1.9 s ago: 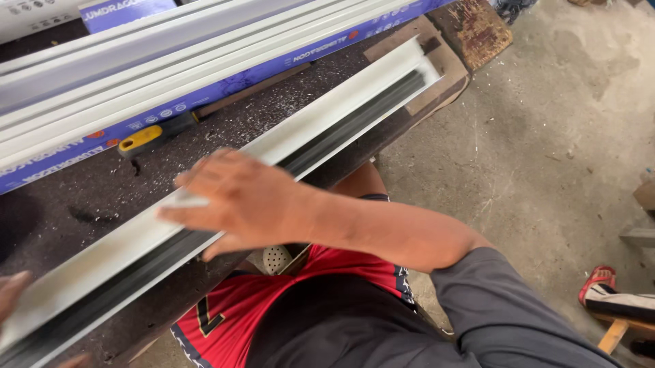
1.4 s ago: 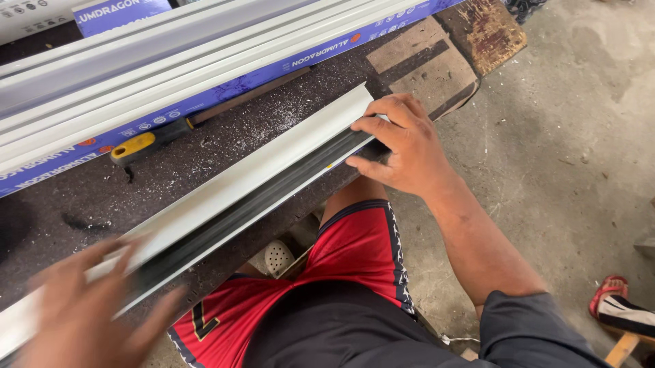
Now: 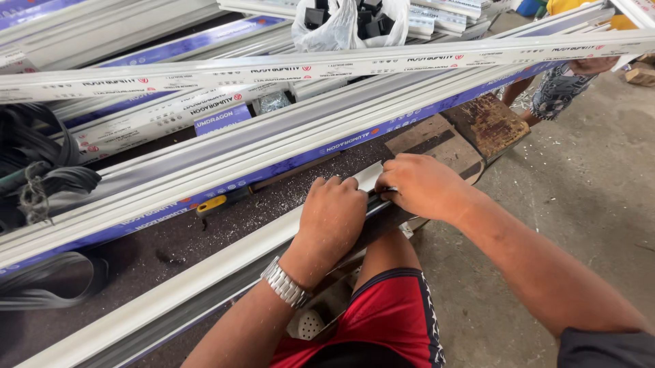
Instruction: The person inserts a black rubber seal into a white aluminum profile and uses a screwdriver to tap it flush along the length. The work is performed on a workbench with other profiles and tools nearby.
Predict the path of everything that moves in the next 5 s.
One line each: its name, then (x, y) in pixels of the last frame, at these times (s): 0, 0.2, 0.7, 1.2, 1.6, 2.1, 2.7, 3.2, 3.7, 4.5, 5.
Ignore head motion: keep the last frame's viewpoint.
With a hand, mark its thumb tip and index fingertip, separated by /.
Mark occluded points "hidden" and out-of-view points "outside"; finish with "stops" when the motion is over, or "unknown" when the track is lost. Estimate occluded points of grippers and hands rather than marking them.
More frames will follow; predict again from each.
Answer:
white aluminum channel profile: (210, 273) (217, 269) (224, 267) (212, 273) (223, 265) (245, 253) (249, 258) (261, 242) (266, 240) (253, 252) (231, 264)
black rubber seal strip: (220, 290) (227, 287) (233, 286) (221, 291) (230, 284) (250, 275) (253, 278) (260, 266) (267, 264) (251, 276) (236, 282)
left hand: (353, 206)/(352, 209) (365, 207)/(365, 208) (367, 208)/(366, 206) (362, 213)/(362, 208) (344, 215)/(345, 215) (342, 221)/(343, 214) (328, 225)/(328, 226) (331, 223)/(327, 220) (329, 236)/(324, 215) (309, 249)/(307, 227) (311, 247)/(308, 223)
right hand: (393, 196)/(384, 191) (394, 193)/(387, 194) (393, 199)/(378, 195) (390, 201)/(377, 194) (380, 203)/(373, 197) (371, 210)/(360, 203) (359, 215)/(354, 211) (345, 247)/(345, 210) (338, 239)/(338, 212) (325, 243)/(326, 218) (332, 240)/(323, 222)

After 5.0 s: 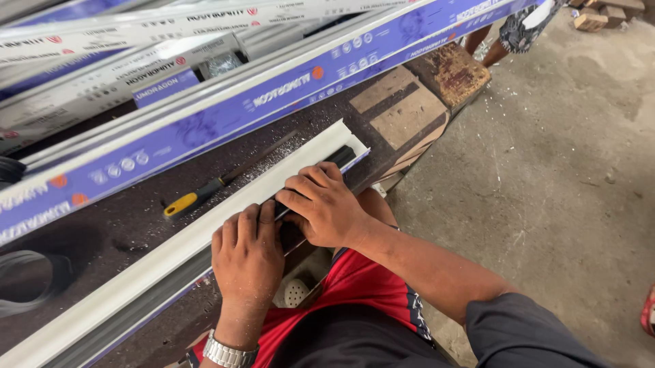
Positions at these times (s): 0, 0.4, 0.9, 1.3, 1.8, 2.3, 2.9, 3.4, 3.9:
white aluminum channel profile: (184, 252) (156, 277) (137, 294) (133, 305) (128, 304) (127, 305) (125, 313) (113, 322) (133, 309)
black rubber seal strip: (192, 271) (166, 299) (151, 314) (148, 323) (142, 321) (140, 326) (133, 338) (122, 344) (148, 325)
left hand: (272, 224)/(266, 200) (246, 255)/(233, 233) (239, 263)/(228, 240) (243, 264)/(228, 240) (237, 264)/(225, 241) (208, 295)/(186, 279) (209, 291)/(186, 277) (210, 292)/(186, 277) (238, 270)/(219, 252)
right hand: (295, 214)/(282, 197) (283, 230)/(271, 208) (265, 242)/(250, 227) (262, 258)/(245, 236) (260, 249)/(240, 236) (253, 254)/(238, 237) (244, 264)/(235, 243) (244, 264)/(232, 244) (253, 264)/(231, 247)

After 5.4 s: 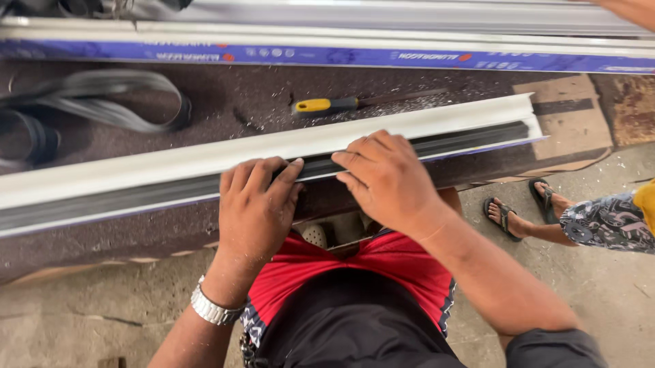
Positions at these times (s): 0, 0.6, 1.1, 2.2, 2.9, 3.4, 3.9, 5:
white aluminum channel profile: (266, 153) (253, 159) (249, 161) (404, 133) (393, 130) (385, 128) (373, 148) (359, 126)
black rubber seal strip: (271, 176) (258, 180) (253, 179) (408, 149) (397, 147) (388, 145) (381, 166) (363, 150)
left hand: (299, 188)/(298, 161) (284, 181)/(291, 175) (283, 173)/(287, 170) (348, 197)/(332, 182) unknown
right hand: (339, 180)/(336, 160) (336, 171)/(332, 169) (322, 166)/(313, 165) (443, 258)/(448, 254) (414, 180)/(424, 173) (421, 174)/(429, 168) (435, 171)/(441, 168) (449, 206)/(448, 205)

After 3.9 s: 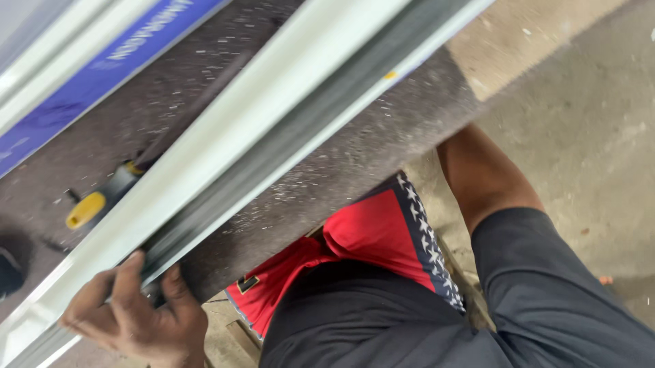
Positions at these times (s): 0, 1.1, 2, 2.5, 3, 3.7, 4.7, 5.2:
white aluminum channel profile: (220, 164) (66, 248) outside outside outside outside outside outside
black rubber seal strip: (246, 179) (98, 272) outside outside outside outside (24, 326) (10, 334)
file tool with yellow and black handle: (146, 158) (146, 158) (25, 310) outside outside (24, 249) (167, 88) (163, 80)
left hand: (166, 276)/(135, 266) (60, 295)/(10, 276) outside (17, 356)/outside (11, 366)/outside (12, 367)/outside (133, 308)/(80, 263) (79, 341)/(7, 315)
right hand: (402, 73)/(414, 61) (403, 150)/(404, 145) outside outside outside outside (120, 209)/(143, 195) (122, 201)/(141, 190)

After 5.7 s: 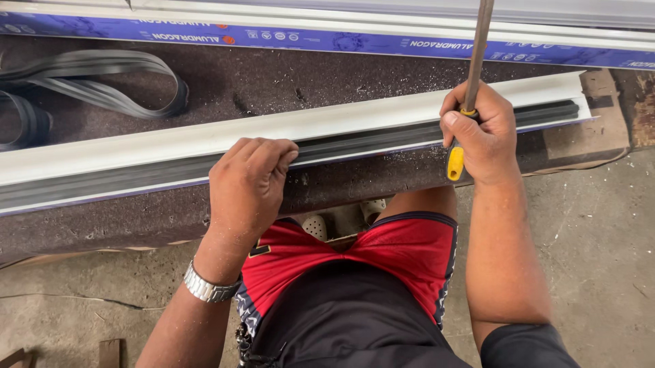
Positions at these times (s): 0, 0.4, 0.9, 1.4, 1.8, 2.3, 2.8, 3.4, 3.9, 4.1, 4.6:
white aluminum channel profile: (292, 131) (306, 121) (326, 121) (327, 120) (300, 128) (302, 122) (282, 125) (262, 128) (286, 120) (329, 113) (305, 122)
black rubber seal strip: (297, 152) (308, 146) (327, 144) (328, 144) (301, 149) (305, 143) (289, 143) (268, 148) (291, 141) (329, 136) (307, 143)
file tool with yellow and black handle: (472, 92) (472, 95) (473, 99) (479, 96) (514, 86) (417, 99) (405, 120) (430, 134) (435, 122) (450, 120) (459, 132)
left hand: (294, 154)/(291, 150) (327, 164)/(336, 137) (334, 161)/(341, 146) (291, 154)/(278, 155) (260, 175)/(248, 150) (293, 165)/(284, 142) (290, 162)/(278, 139) (288, 164)/(275, 139) (289, 163)/(277, 139) (293, 162)/(282, 143) (295, 165)/(284, 142)
right hand: (448, 114)/(447, 113) (447, 112)/(448, 115) (447, 114)/(448, 118) (467, 114)/(459, 110) (473, 104)/(482, 89) (393, 115)/(405, 99) (373, 122)/(380, 110) (365, 129)/(360, 120) (371, 125)/(363, 115) (392, 128)/(383, 120) (403, 130)/(394, 125)

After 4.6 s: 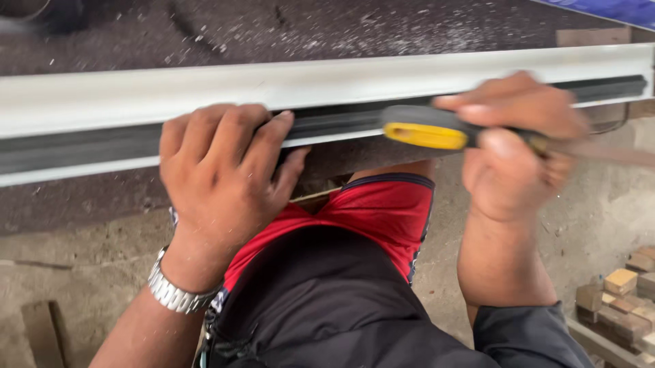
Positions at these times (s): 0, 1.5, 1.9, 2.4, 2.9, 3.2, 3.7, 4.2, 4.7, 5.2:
white aluminum channel profile: (317, 90) (232, 105) (218, 106) (223, 103) (214, 106) (286, 100) (278, 106) (188, 116) (174, 115) (167, 125)
black rubber seal strip: (317, 122) (238, 138) (226, 139) (232, 138) (223, 140) (278, 134) (266, 142) (199, 150) (187, 151) (184, 160)
file tool with yellow and black handle: (558, 147) (417, 129) (440, 122) (446, 106) (412, 103) (460, 104) (432, 123) (417, 124) (417, 121) (428, 155)
left hand: (296, 149)/(285, 118) (169, 176)/(155, 153) (170, 174)/(157, 152) (176, 171)/(157, 154) (175, 166)/(156, 154) (195, 169)/(177, 144) (191, 170)/(173, 149) (185, 165)/(163, 150) (187, 170)/(164, 153) (188, 177)/(163, 158)
right hand: (465, 126)/(455, 116) (369, 141)/(362, 119) (380, 141)/(370, 119) (410, 127)/(392, 112) (394, 118)/(382, 97) (378, 127)/(354, 109) (355, 141)/(324, 122) (348, 126)/(333, 111) (323, 128)/(299, 111) (336, 155)/(312, 132)

